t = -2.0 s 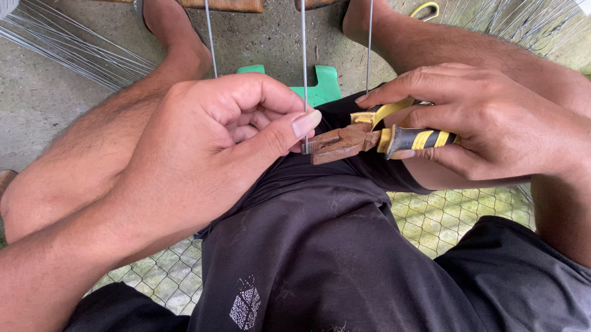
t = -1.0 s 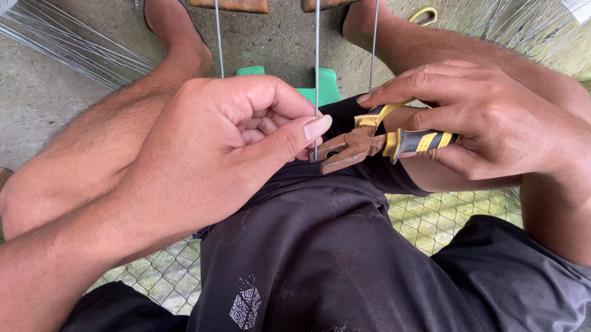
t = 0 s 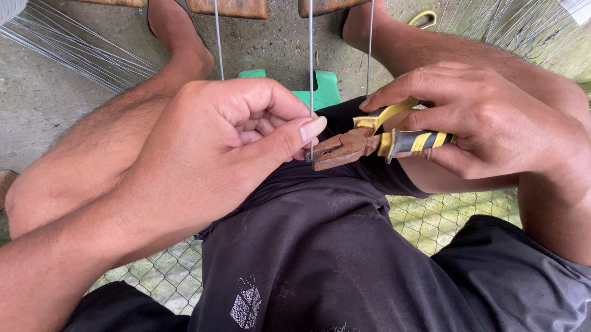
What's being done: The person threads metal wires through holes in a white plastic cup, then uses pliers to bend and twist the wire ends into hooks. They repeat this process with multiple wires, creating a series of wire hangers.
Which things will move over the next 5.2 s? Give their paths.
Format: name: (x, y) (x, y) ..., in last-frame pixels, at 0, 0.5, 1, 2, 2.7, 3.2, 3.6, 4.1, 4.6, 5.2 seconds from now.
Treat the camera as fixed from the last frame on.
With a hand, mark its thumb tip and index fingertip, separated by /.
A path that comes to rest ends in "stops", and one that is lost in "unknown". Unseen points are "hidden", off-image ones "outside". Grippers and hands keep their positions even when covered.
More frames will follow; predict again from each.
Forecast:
rusty pliers with yellow-black handles: (379, 142) (378, 141) (376, 137) (363, 138) (369, 139) (368, 136) (369, 129) (374, 136) (365, 150) (360, 149)
three-strand metal wire hanger: (311, 68) (310, 66) (304, 62) (307, 64) (313, 71) (304, 72) (295, 72) (291, 50) (283, 51) (292, 35)
left hand: (311, 131)/(317, 133) (312, 129)/(316, 133) (307, 123)/(311, 128) (305, 127)/(301, 133) (313, 133)/(303, 135) (306, 130)/(303, 133) (297, 118)/(301, 114) (297, 118)/(296, 107) (283, 119)/(291, 110) (287, 115)/(292, 109)
right hand: (424, 146)/(387, 136) (425, 144)/(390, 136) (399, 159)/(389, 140) (376, 141)/(403, 126) (387, 126)/(417, 116) (401, 136)/(421, 119) (382, 122)/(394, 105) (404, 169)/(381, 173) (397, 161)/(391, 183) (394, 161)/(392, 181)

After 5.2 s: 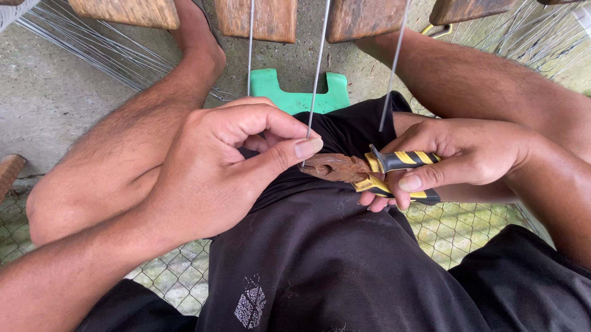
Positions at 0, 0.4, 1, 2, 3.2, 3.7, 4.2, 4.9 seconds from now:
rusty pliers with yellow-black handles: (371, 172) (370, 174) (372, 173) (391, 166) (334, 126) (356, 123) (437, 110) (357, 95)
three-strand metal wire hanger: (318, 74) (315, 78) (316, 76) (335, 66) (337, 78) (308, 71) (288, 79) (299, 23)
left hand: (308, 147)/(312, 140) (306, 149)/(312, 141) (311, 150)/(311, 146) (334, 154)/(328, 150) (345, 180)/(339, 174) (314, 189)/(309, 184) (298, 177)/(293, 173) (306, 186)/(313, 142)
right hand: (404, 188)/(399, 206) (401, 191)/(384, 209) (407, 188)/(414, 208) (413, 205)/(404, 186) (326, 154)/(321, 136) (348, 142)/(355, 131) (392, 142)/(401, 120) (319, 132)/(318, 122)

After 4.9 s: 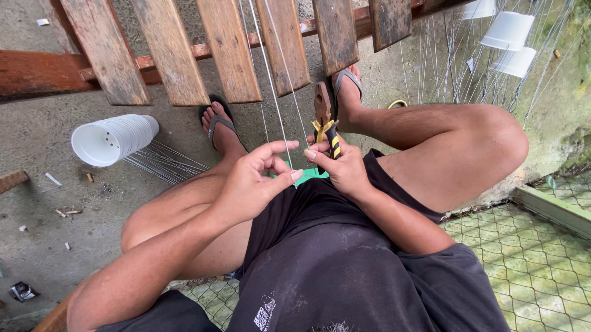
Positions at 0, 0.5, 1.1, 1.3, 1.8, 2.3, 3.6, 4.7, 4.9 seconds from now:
rusty pliers with yellow-black handles: (326, 124) (335, 132) (320, 40) (317, 21) (347, 27) (360, 80) (334, 75) (331, 73) (333, 80)
three-strand metal wire hanger: (272, 83) (283, 89) (258, 23) (261, 4) outside (267, 14) (259, 11) (260, 16) (259, 16)
left hand: (297, 176)/(297, 147) (312, 190)/(313, 162) (284, 94)/(283, 61) (284, 67)/(285, 35) (277, 47)/(283, 31) (277, 49)/(282, 33) (264, 50)/(270, 36) (267, 55)/(273, 42) (266, 55)/(272, 46)
right hand: (308, 154)/(308, 150) (318, 158)/(317, 153) (301, 76)/(304, 68) (297, 57)/(302, 55) (330, 57)/(335, 51) (369, 89)/(362, 64) (344, 73)/(344, 48) (353, 61)/(340, 40) (350, 72)/(346, 51)

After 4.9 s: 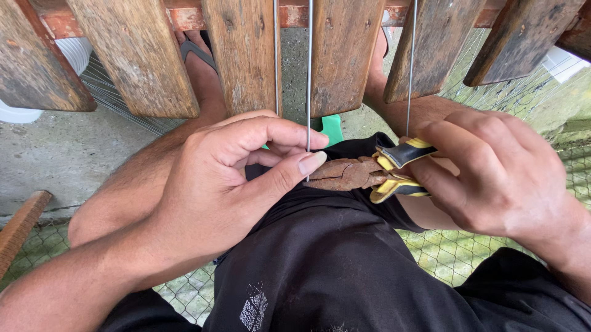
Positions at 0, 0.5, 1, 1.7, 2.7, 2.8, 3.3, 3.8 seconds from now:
rusty pliers with yellow-black handles: (380, 172) (376, 171) (375, 178) (376, 179) (366, 187) (365, 186) (369, 181) (366, 176)
three-strand metal wire hanger: (308, 78) (305, 82) (305, 91) (301, 90) (296, 76) (296, 71) (297, 66) (295, 66)
left hand: (310, 161)/(320, 141) (305, 157)/(314, 144) (307, 163)/(314, 152) (298, 159)/(311, 142) (297, 161)/(301, 134) (298, 157)/(301, 132) (295, 155)/(296, 130) (293, 152)/(294, 131)
right hand: (406, 170)/(413, 144) (424, 175)/(412, 157) (421, 174)/(416, 158) (395, 183)/(407, 157) (390, 223)/(378, 225) (390, 221)/(377, 224) (392, 218)/(390, 221) (391, 205)/(397, 204)

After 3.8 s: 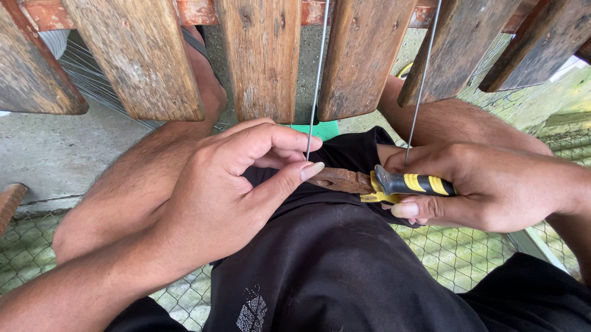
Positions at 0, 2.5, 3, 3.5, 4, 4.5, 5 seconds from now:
rusty pliers with yellow-black handles: (377, 185) hidden (574, 39) outside stops
three-strand metal wire hanger: (318, 77) (311, 114) (306, 79) (334, 24) outside (350, 160) (359, 110)
left hand: (312, 168)/(313, 145) (302, 175)/(303, 151) (291, 162)/(294, 138) (309, 155)/(313, 122) (329, 144)/(344, 92) (306, 188)/(325, 142) (277, 134)/(275, 92)

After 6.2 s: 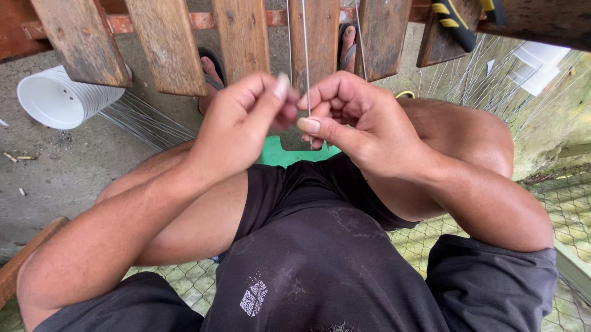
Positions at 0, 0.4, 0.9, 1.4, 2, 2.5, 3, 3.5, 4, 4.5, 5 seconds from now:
three-strand metal wire hanger: (307, 60) (322, 57) (319, 35) (283, 34) (291, 22) (266, 20) (240, 60) (231, 67) (235, 61) (235, 53) (231, 47)
left hand: (283, 94)/(294, 103) (304, 110)/(308, 108) (271, 101)/(283, 106) (237, 87)/(236, 80) (263, 94)/(246, 68) (277, 50)/(286, 48) (247, 71)/(261, 61) (237, 76)/(251, 75) (240, 77)/(261, 57) (241, 75)/(263, 47) (238, 75)/(260, 47)
right hand: (311, 124)/(306, 108) (329, 126)/(323, 113) (323, 109)/(313, 94) (285, 93)/(281, 76) (293, 85)/(288, 68) (300, 86)/(289, 67) (305, 137)/(303, 117) (291, 106)/(278, 94) (271, 160)/(268, 137) (274, 110)/(262, 74) (278, 108)/(280, 84)

